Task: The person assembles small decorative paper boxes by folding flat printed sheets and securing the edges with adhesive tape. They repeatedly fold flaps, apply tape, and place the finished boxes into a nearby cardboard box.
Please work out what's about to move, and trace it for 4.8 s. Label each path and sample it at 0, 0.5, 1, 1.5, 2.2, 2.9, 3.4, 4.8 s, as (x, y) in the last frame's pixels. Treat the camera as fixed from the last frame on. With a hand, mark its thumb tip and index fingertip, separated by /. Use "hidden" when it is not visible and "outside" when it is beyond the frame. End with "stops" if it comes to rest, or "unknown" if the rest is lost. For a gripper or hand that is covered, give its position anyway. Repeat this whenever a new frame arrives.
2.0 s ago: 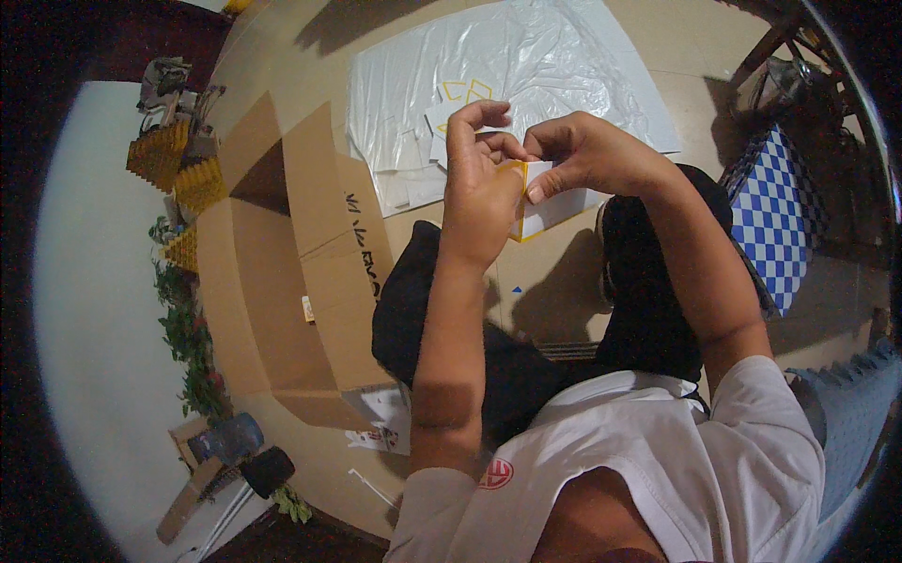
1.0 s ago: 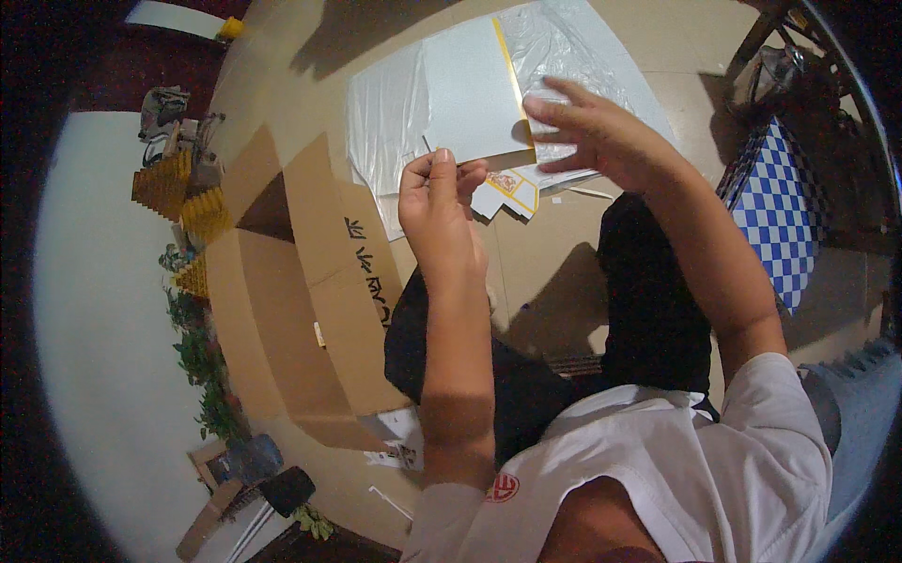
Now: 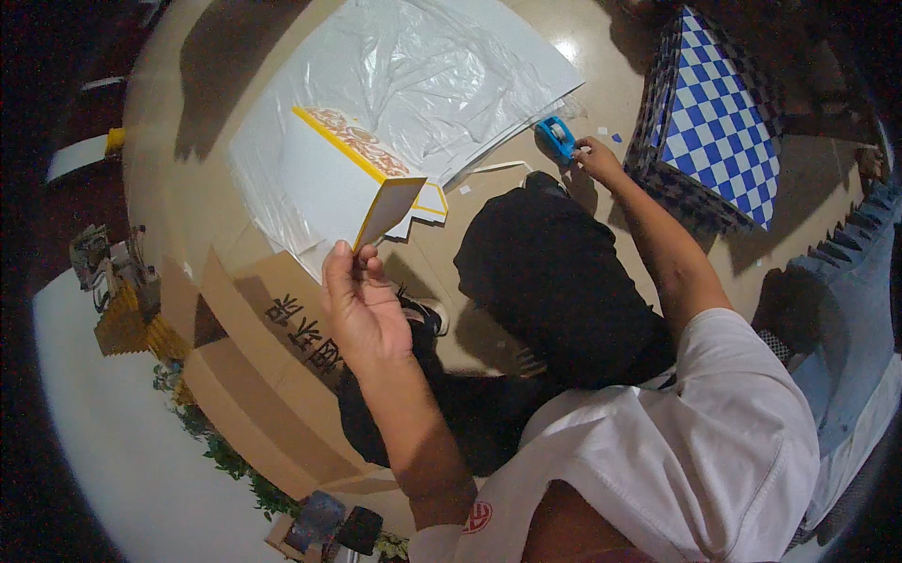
small white folded paper box with yellow trim: (352, 176) (361, 174) (363, 179) (364, 150) (298, 66) (269, 71) (316, 28) (430, 168)
left hand: (338, 247)/(343, 245) (355, 231)/(357, 229) (354, 233)/(357, 232) (350, 230)/(353, 229) (312, 287)/(311, 290) (279, 333)/(283, 327) (268, 337)/(269, 344) (315, 334)/(312, 318)
right hand: (574, 153)/(576, 147) (580, 152)/(578, 154) (580, 157)/(577, 162) (537, 127)/(536, 116) (306, 260)/(302, 158) (280, 278)/(244, 187) (266, 251)/(267, 160) (325, 302)/(289, 299)

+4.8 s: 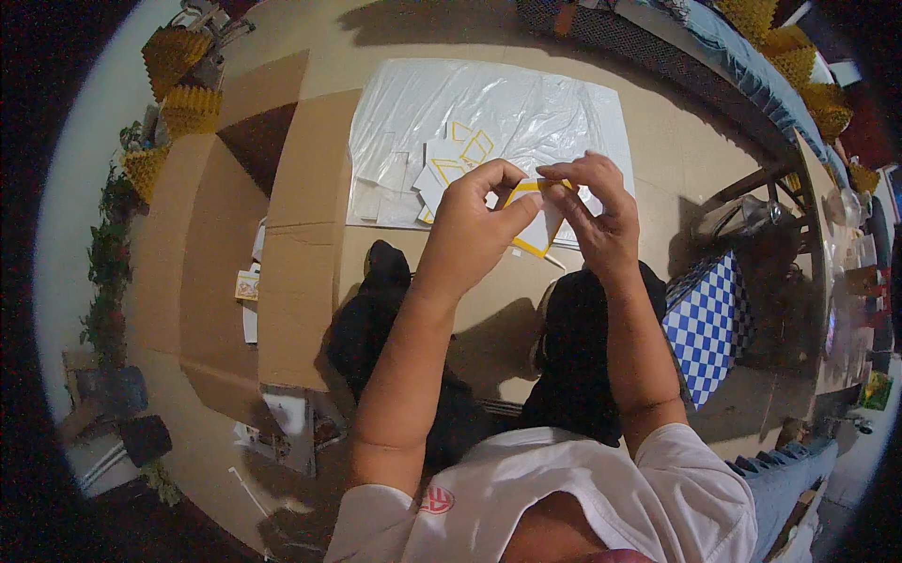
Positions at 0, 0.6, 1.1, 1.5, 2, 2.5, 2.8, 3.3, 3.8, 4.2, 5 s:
small white folded paper box with yellow trim: (536, 215) (520, 238) (531, 200) (542, 146) (221, 165) (246, 289) stops
white box sheet with orange ornament and yellow borders: (443, 180) (443, 180) (443, 180) (443, 180) (443, 180) (443, 180) (437, 186) (435, 181) (426, 183) (396, 153) (548, 138)
left hand: (539, 201)/(530, 194) (543, 211)/(519, 172) (548, 207)/(538, 187) (555, 203)/(545, 201) (246, 178)/(214, 178) (556, 276)/(551, 248) (570, 312)/(566, 275) (570, 301)/(567, 267) (574, 239)/(555, 199) (466, 144)/(465, 143) (492, 170)/(484, 150)
right hand: (549, 197)/(549, 172) (553, 218)/(554, 198) (556, 206)/(561, 194) (574, 206)/(583, 195) (539, 197)/(539, 176) (492, 252)/(505, 231) (493, 250)/(504, 226) (491, 247)/(497, 238) (498, 191)/(502, 190) (511, 193)/(504, 179) (675, 120)/(613, 83)

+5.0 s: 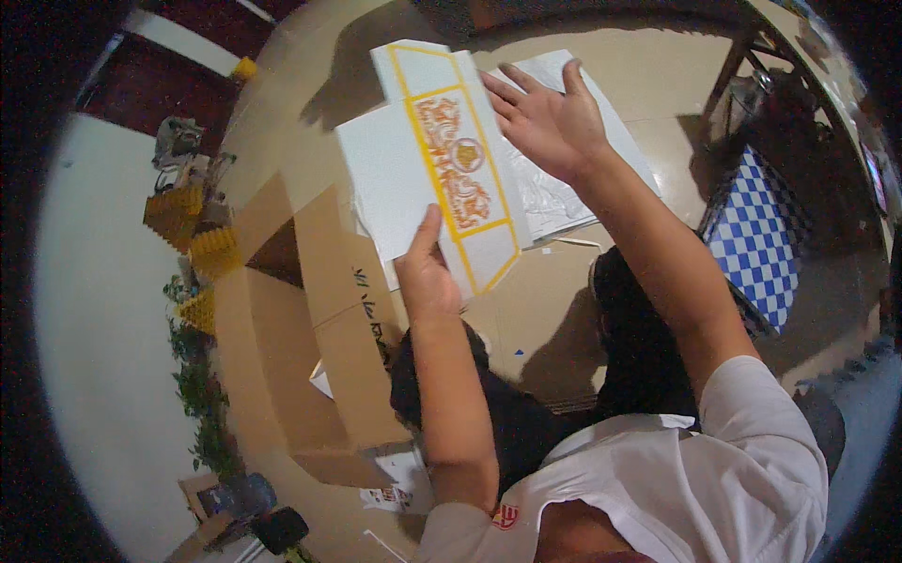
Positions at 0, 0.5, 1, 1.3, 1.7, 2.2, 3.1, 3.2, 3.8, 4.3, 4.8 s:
left hand: (432, 213)/(425, 195) (424, 211)/(429, 200) (422, 213)/(426, 203) (423, 212)/(426, 202) (426, 216)/(426, 203) (430, 213)/(421, 200) (430, 213)/(426, 203) (431, 214)/(428, 204) (429, 212)/(427, 203) (441, 214)/(419, 196) (428, 161)/(389, 115)
right hand: (571, 57)/(497, 63) (621, 23)/(588, 8) (614, 75)/(584, 67) (623, 81)/(593, 75) (710, 24)/(660, 64) (651, 62)/(597, 51) (639, 15)/outside (629, 52)/(586, 43) (522, 60)/(502, 85) (489, 85)/(479, 94) (460, 112)/(461, 101)

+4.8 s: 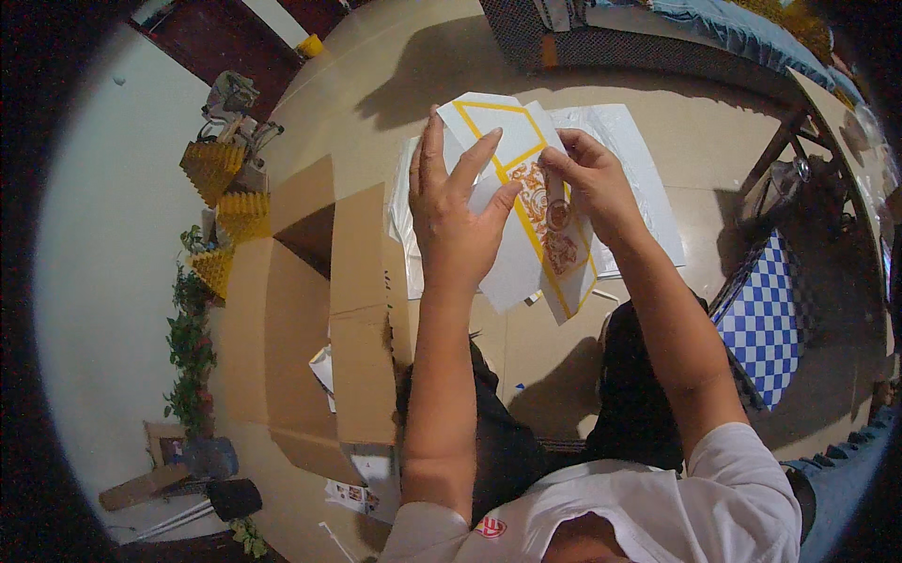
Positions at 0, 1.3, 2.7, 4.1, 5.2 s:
white box sheet with orange ornament and yellow borders: (528, 211) (538, 234) (556, 260) (517, 190) (466, 175)
left hand: (510, 189)/(488, 138) (495, 194)/(486, 188) (544, 205)/(525, 191) (496, 209)/(497, 195) (518, 222)/(501, 192)
right hand: (547, 152)/(545, 141) (536, 181)/(535, 175) (542, 173)/(514, 179) (586, 140)/(574, 144) (537, 181)/(515, 208)

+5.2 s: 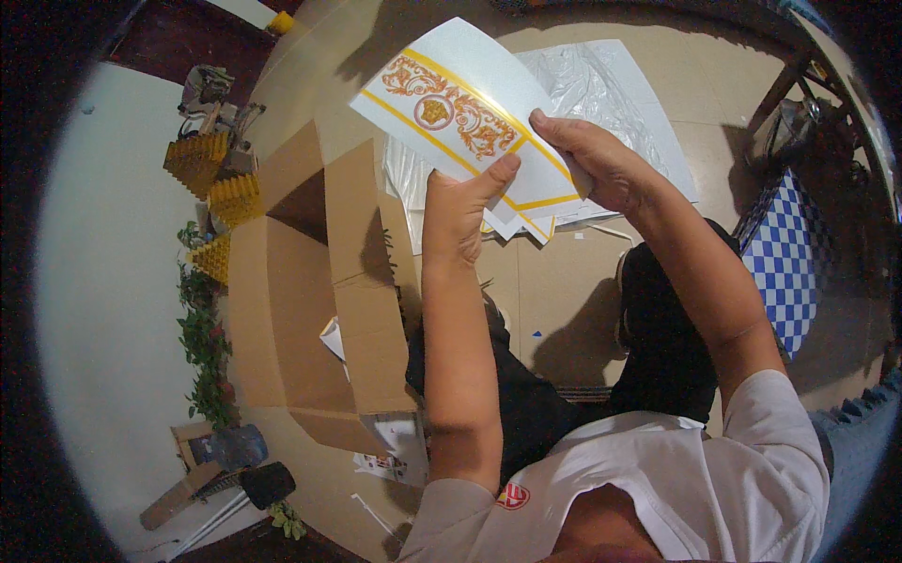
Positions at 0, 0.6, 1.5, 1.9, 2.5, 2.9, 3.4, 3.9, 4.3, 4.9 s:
white box sheet with orange ornament and yellow borders: (454, 115) (456, 114) (481, 132) (489, 137) (521, 154) (534, 166) (539, 209) (539, 205) (555, 220) (547, 202)
left hand: (518, 159)/(495, 130) (514, 155)/(492, 127) (498, 141)/(474, 120) (518, 156)/(501, 129) (540, 181)/(535, 162) (490, 142)/(486, 122) (493, 135)/(480, 115) (510, 139)/(496, 120) (536, 139)/(524, 119) (522, 134)/(500, 109)
right hand: (535, 113)/(513, 146) (534, 113)/(510, 145) (548, 109)/(555, 80) (515, 134)/(518, 108) (556, 86)/(555, 70) (553, 108)/(551, 106) (536, 112)/(521, 122) (543, 102)/(527, 112) (546, 102)/(528, 104) (548, 92)/(563, 81)

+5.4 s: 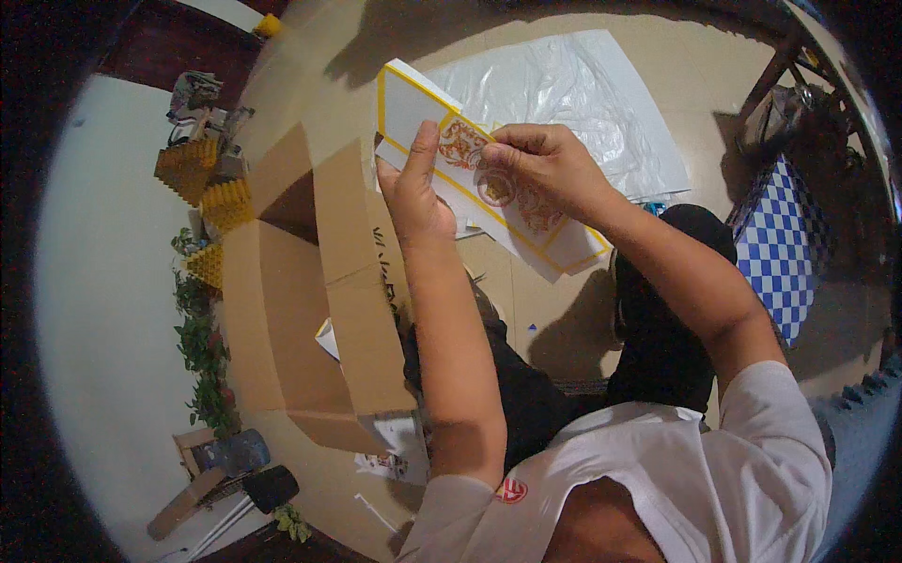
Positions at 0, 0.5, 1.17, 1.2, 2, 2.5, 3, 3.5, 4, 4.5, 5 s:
white box sheet with orange ornament and yellow borders: (486, 176) (455, 179) (464, 138) (464, 138) (397, 126) (428, 112) (548, 189) (538, 199) (538, 197) (540, 176) (533, 173)
left hand: (431, 128)/(402, 113) (379, 144)/(370, 140) (469, 139)/(463, 131) (473, 139)/(465, 130) (484, 134)/(458, 121) (451, 135)/(450, 129) (491, 130)/(505, 142) (479, 128)/(490, 120) (489, 129)/(482, 117) (488, 119)/(499, 125) (487, 120)/(498, 120)
right hand: (487, 157)/(484, 162) (490, 178)/(495, 173) (513, 123)/(512, 129) (515, 122)/(514, 127) (513, 136)/(514, 128) (520, 114)/(527, 111) (528, 90)/(526, 102) (527, 86)/(511, 108) (519, 91)/(509, 106) (532, 77)/(525, 88) (533, 84)/(500, 117)

